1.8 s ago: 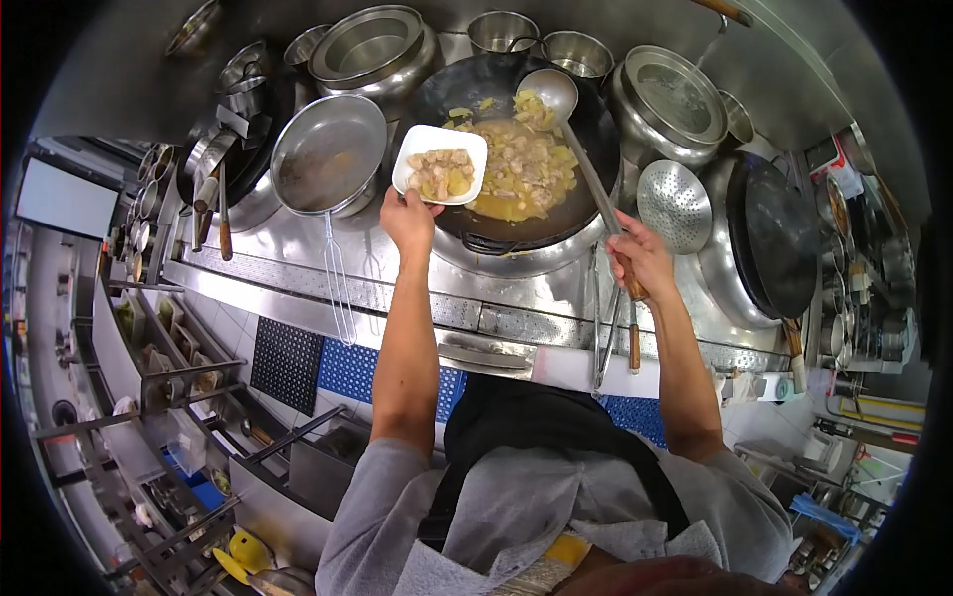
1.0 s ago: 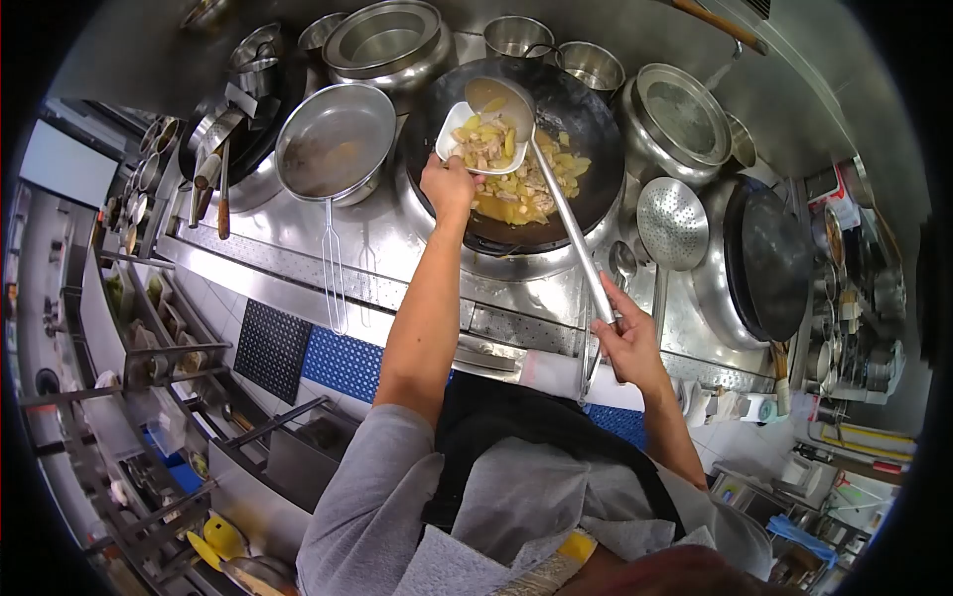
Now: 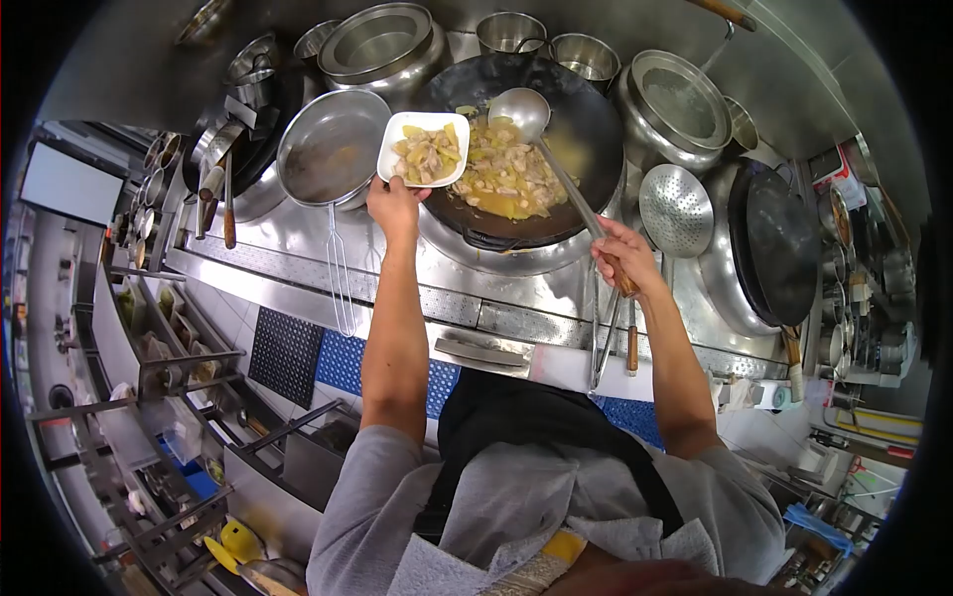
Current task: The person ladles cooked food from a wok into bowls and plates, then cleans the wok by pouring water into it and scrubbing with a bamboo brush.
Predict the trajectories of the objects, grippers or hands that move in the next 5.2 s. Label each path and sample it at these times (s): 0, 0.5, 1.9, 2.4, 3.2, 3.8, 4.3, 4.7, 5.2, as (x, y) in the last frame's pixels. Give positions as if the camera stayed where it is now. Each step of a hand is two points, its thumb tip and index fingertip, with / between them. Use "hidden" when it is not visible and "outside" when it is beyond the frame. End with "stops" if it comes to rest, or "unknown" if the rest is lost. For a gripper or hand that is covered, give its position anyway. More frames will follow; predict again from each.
long steel ladle with wooden grip: (560, 174) (573, 175) (587, 209) (609, 214) hidden hidden hidden hidden (623, 180)
small square white bowl: (423, 149) (459, 141) (354, 441) (338, 486) hidden hidden (320, 489) stops
left hand: (397, 177)/(402, 168) (432, 164)/(438, 158) (363, 465)/(360, 454) (355, 497)/(354, 496) outside unknown
right hand: (600, 243)/(595, 216) (617, 284)/(615, 237) (607, 278)/(612, 247) (614, 249)/(621, 223) (519, 281)/(517, 259) (524, 265)/(527, 256) unknown

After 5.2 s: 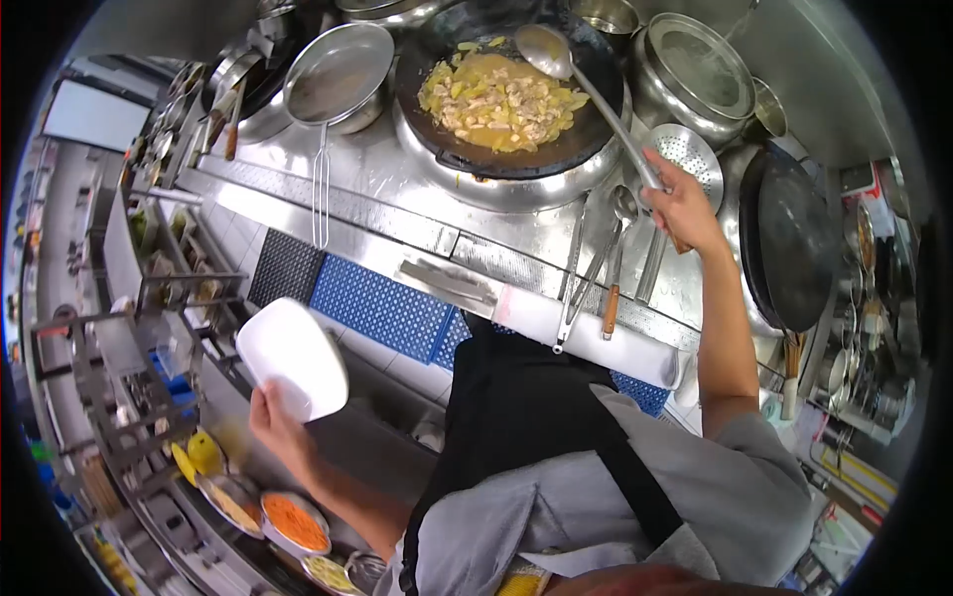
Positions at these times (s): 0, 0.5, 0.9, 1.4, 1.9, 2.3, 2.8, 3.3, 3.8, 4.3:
long steel ladle with wooden grip: (605, 110) (531, 132) (556, 111) (515, 109) (526, 97) (591, 92) (573, 141) (579, 125) (497, 122) (596, 136)
small square white bowl: (293, 359) (324, 203) (366, 124) (456, 67) (459, 73) (416, 87) (380, 125) (403, 105) (349, 143) (348, 146)
left hand: (265, 387)/(279, 388) (283, 224)/(293, 224) (331, 155)/(338, 149) (427, 80)/(435, 80) (426, 91)/(436, 89) (384, 113)/(393, 105) (347, 153)/(358, 146) (372, 131)/(382, 124) (319, 174)/(328, 165) (320, 179)/(327, 169)
right hand: (644, 194)/(643, 154) (569, 194)/(568, 176) (583, 179)/(581, 158) (557, 236)/(564, 188) (564, 226)/(566, 181) (602, 187)/(617, 149) (596, 221)/(599, 196) (595, 219)/(607, 185) (533, 214)/(538, 176) (606, 242)/(622, 198)

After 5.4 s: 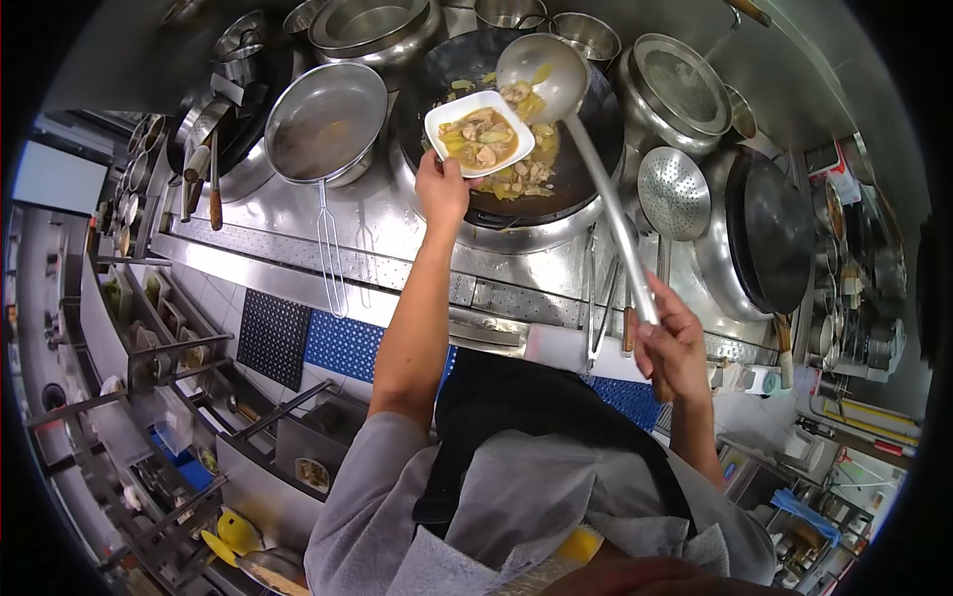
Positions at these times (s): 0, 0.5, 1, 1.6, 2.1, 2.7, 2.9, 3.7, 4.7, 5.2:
long steel ladle with wooden grip: (602, 185) (564, 195) (570, 191) (603, 165) (610, 165) (641, 163) (596, 159) (567, 195) stops
small square white bowl: (478, 134) (493, 140) (487, 146) (465, 232) (403, 465) (359, 491) stops
left hand: (450, 158)/(453, 148) (466, 158)/(471, 148) (463, 166)/(465, 154) (448, 268)/(441, 247) (423, 472)/(415, 469) (379, 486)/(380, 482) (384, 475)/(391, 466) (506, 397)/(497, 377) (503, 415)/(496, 417) (552, 316)/(545, 302)
right hand: (641, 328)/(645, 272) (612, 345)/(620, 289) (619, 344)/(627, 290) (660, 280)/(647, 242) (611, 226)/(613, 200) (624, 212)/(634, 190) (595, 250)/(609, 220) (635, 289)/(641, 262) (690, 393)/(694, 389) (652, 308)/(662, 263)

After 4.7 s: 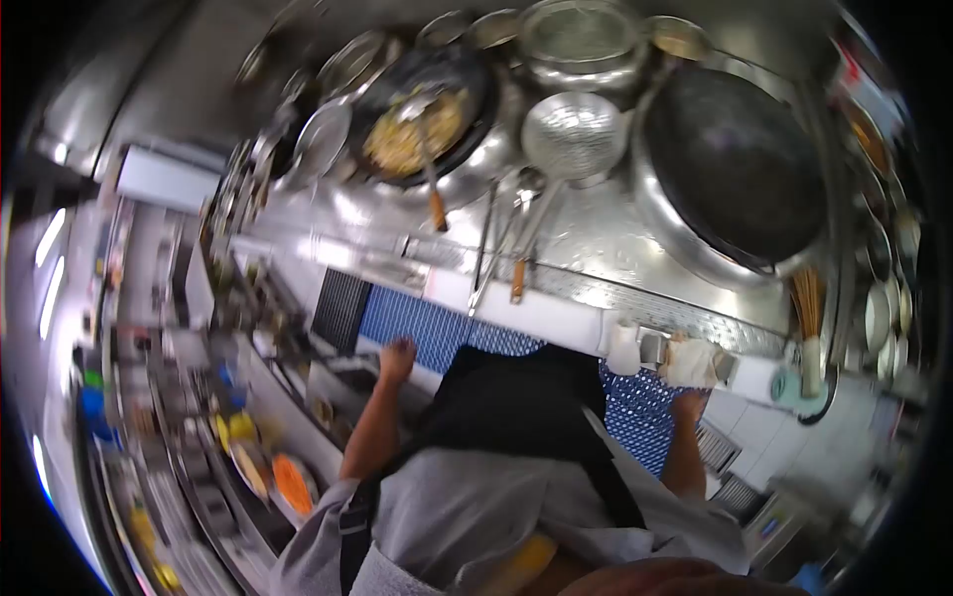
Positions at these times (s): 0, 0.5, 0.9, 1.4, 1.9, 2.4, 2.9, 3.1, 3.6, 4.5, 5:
long steel ladle with wooden grip: (426, 153) (426, 153) (422, 125) (409, 148) (417, 148) (425, 148) (425, 148) (425, 148) (423, 126) (400, 76) (427, 90)
round white plate: (407, 593) (407, 593) (407, 593) (407, 593) (407, 593) (409, 594) (381, 558) (342, 487) (314, 345) (313, 224) (306, 247)
left hand: (410, 347)/(407, 349) (364, 228)/(364, 220) (381, 188)/(384, 181) (397, 338)/(397, 330) (413, 533)/(411, 530) (424, 594)/(428, 591) (410, 572)/(406, 573) (363, 517)/(356, 510) (314, 384)/(310, 373) (293, 257)/(297, 245) (285, 279)/(289, 265)
right hand: (678, 393)/(688, 391) (434, 215)/(458, 179) (409, 162)/(418, 139) (401, 191)/(399, 162) (261, 567)/(252, 575) (383, 549)/(380, 550) (449, 200)/(468, 173) (464, 191)/(485, 153) (433, 165)/(435, 140) (395, 162)/(404, 127) (436, 141)/(437, 116)

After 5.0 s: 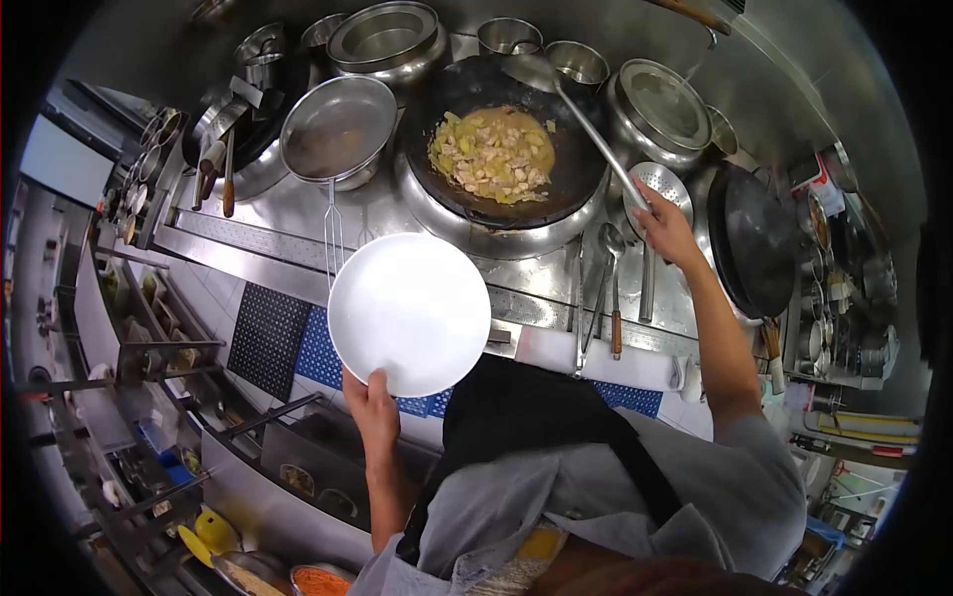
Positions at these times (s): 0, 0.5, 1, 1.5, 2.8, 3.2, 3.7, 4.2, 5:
long steel ladle with wooden grip: (590, 130) (701, 145) (730, 231) (701, 326) (665, 299) stops
round white plate: (408, 314) (525, 318) (634, 260) (625, 256) (670, 194) (693, 144) (772, 279) (822, 415) (818, 416)
steel spoon with wooden handle: (615, 291) (615, 291) (615, 291) (615, 291) (618, 295) (730, 366) (732, 480) (767, 462) (855, 429)
left hand: (378, 371)/(372, 344) (492, 371)/(483, 344) (614, 279)/(607, 268) (607, 254)/(599, 251) (643, 204)/(652, 175) (686, 183)/(684, 158) (764, 318)/(754, 308) (822, 410)/(823, 401) (823, 420)/(823, 409)
right hand: (638, 212)/(634, 181) (704, 198)/(711, 176) (765, 284)/(756, 276) (736, 409)/(725, 375) (622, 335)/(632, 314) (720, 429)/(733, 404) (728, 482)/(725, 482) (766, 466)/(760, 468) (855, 433)/(852, 432)

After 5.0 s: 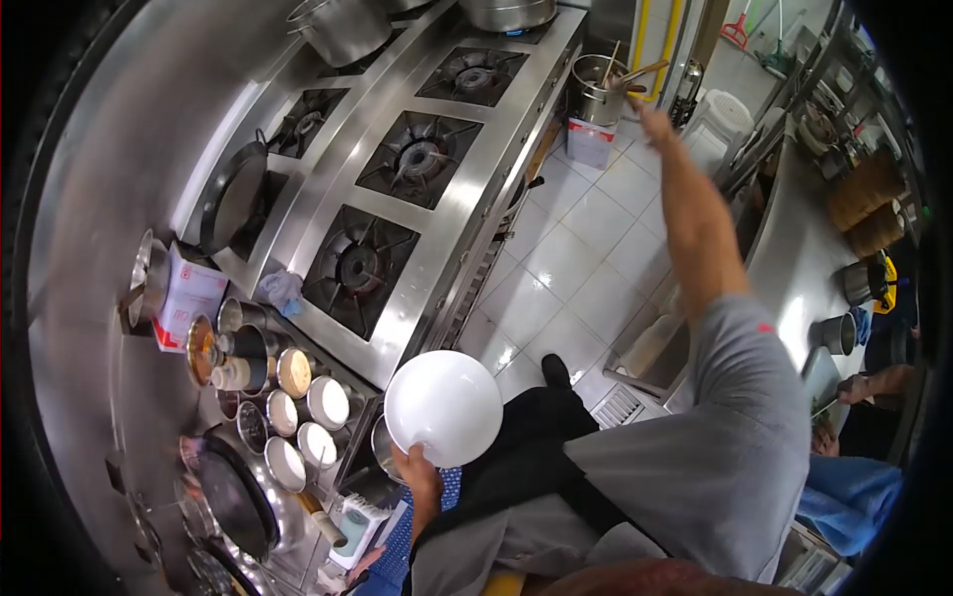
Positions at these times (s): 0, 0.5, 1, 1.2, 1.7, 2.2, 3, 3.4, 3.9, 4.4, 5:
long steel ladle with wooden grip: (278, 576) (278, 576) (278, 576) (278, 576) (278, 576) (278, 576) (278, 576) (272, 574) (260, 576) (235, 580) outside
round white plate: (444, 408) (421, 499) outside outside outside outside outside hidden hidden hidden hidden
left hand: (420, 446)/(408, 428) (408, 541)/(393, 525) outside outside outside outside outside outside outside outside outside
right hand: (638, 95)/(632, 104) (695, 94)/(686, 91) (204, 589)/(185, 563) outside outside outside outside (300, 595)/(294, 588) outside/(284, 593) outside (371, 570)/(370, 562)

